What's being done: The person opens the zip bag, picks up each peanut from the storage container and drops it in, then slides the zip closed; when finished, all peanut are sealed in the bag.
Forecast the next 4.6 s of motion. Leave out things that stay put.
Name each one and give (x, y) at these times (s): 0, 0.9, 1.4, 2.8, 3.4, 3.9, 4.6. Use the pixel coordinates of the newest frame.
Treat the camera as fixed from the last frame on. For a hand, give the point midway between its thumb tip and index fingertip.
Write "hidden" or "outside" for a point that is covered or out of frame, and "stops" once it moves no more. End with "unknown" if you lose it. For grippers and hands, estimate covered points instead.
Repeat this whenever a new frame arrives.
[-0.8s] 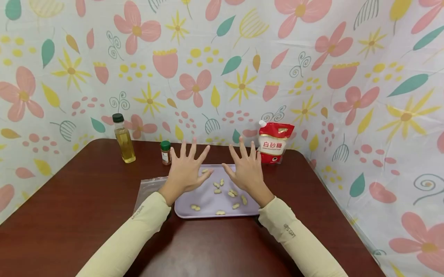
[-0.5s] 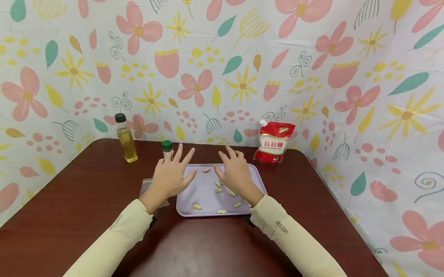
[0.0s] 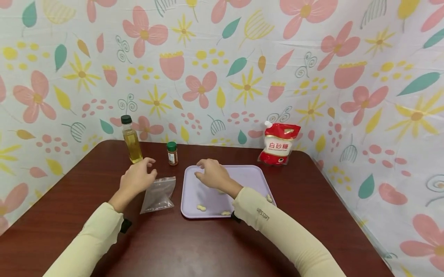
clear plastic zip bag: (159, 194) (159, 195) (160, 200) (178, 193) (189, 192) (197, 186) (200, 189)
left hand: (163, 166) (156, 179) (157, 183) (183, 174) (204, 173) (209, 176) (212, 179)
right hand: (202, 170) (183, 181) (182, 182) (197, 181) (207, 183) (211, 178) (211, 182)

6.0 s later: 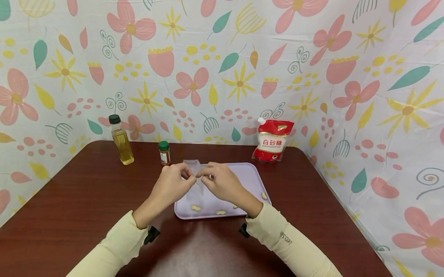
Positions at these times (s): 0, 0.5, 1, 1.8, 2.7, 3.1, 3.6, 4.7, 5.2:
left hand: (199, 177) (206, 172) (214, 177) (217, 176) (217, 177) (217, 175) (219, 179) stops
right hand: (208, 177) (209, 179) (209, 177) (208, 180) (210, 178) (211, 184) (208, 185) (210, 186) (208, 182)

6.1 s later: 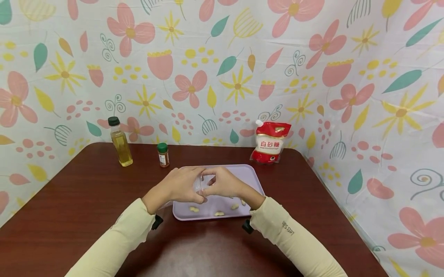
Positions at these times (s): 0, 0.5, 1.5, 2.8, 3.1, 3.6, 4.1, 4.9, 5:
clear plastic zip bag: (198, 185) (184, 184) (179, 184) (183, 181) (182, 181) stops
peanut in shell: (194, 209) (194, 209) (194, 209) (195, 174) (191, 174) hidden hidden hidden hidden
left hand: (214, 184) (201, 182) (195, 179) (200, 175) (199, 176) (199, 174) (196, 175) stops
right hand: (204, 185) (211, 181) (203, 212) (203, 176) (198, 176) (204, 177) (218, 190) (226, 211) (226, 213)

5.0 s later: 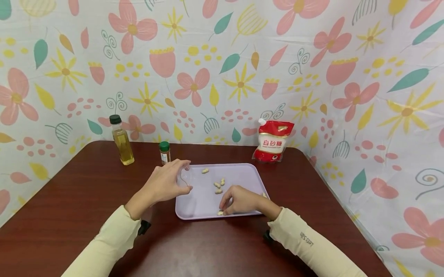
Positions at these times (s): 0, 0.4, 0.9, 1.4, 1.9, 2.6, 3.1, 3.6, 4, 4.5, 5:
peanut in shell: (221, 213) (221, 213) (221, 203) (213, 187) (200, 175) (188, 181) hidden hidden hidden hidden hidden
peanut in shell: (219, 192) (219, 192) (219, 192) (219, 192) (219, 192) (219, 192) (219, 192) (218, 192) (218, 191) (216, 184) (205, 175)
left hand: (199, 175) (199, 175) (200, 176) (201, 176) (202, 175) (201, 173) (200, 165) (200, 169) (201, 172) (203, 173) (205, 175)
right hand: (229, 213) (230, 214) (229, 204) (220, 189) (208, 177) (204, 176) (220, 183) (226, 191) (226, 192) (223, 184) (213, 178)

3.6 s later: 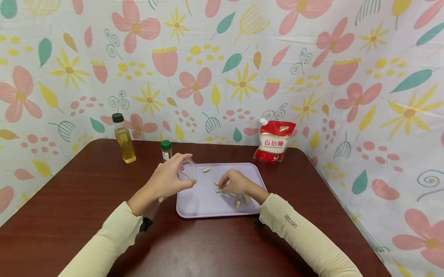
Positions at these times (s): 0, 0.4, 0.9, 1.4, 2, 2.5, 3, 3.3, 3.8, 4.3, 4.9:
clear plastic zip bag: (182, 176) (183, 179) (187, 180) (188, 181) (187, 183) (185, 179) (184, 179) (185, 180) (185, 182) (187, 184) (189, 185)
peanut in shell: (219, 191) (219, 190) (217, 183) (206, 174) (190, 176) hidden hidden hidden hidden hidden hidden
peanut in shell: (246, 199) (246, 199) (246, 199) (246, 199) (246, 199) (246, 199) (246, 199) (246, 199) (246, 198) (245, 199) (230, 189)
left hand: (202, 168) (202, 171) (205, 172) (206, 174) (207, 175) (205, 171) (204, 172) (205, 173) (206, 175) (208, 178) (209, 178)
right hand: (227, 190) (227, 191) (224, 184) (214, 177) (200, 177) (214, 179) (233, 189) (243, 195) (252, 198) (251, 200) (236, 191)

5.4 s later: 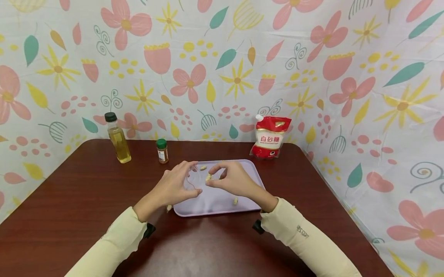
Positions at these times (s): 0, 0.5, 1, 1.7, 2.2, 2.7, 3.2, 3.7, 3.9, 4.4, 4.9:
peanut in shell: (209, 178) (191, 184) hidden hidden hidden hidden hidden hidden hidden hidden hidden
peanut in shell: hidden hidden hidden (232, 188) (232, 188) (232, 188) (224, 183) (202, 177) (195, 176) hidden hidden
right hand: (215, 180) (202, 177) (221, 181) (241, 188) (240, 190) (240, 190) (230, 185) (210, 180) (203, 179) (209, 175) (230, 185)

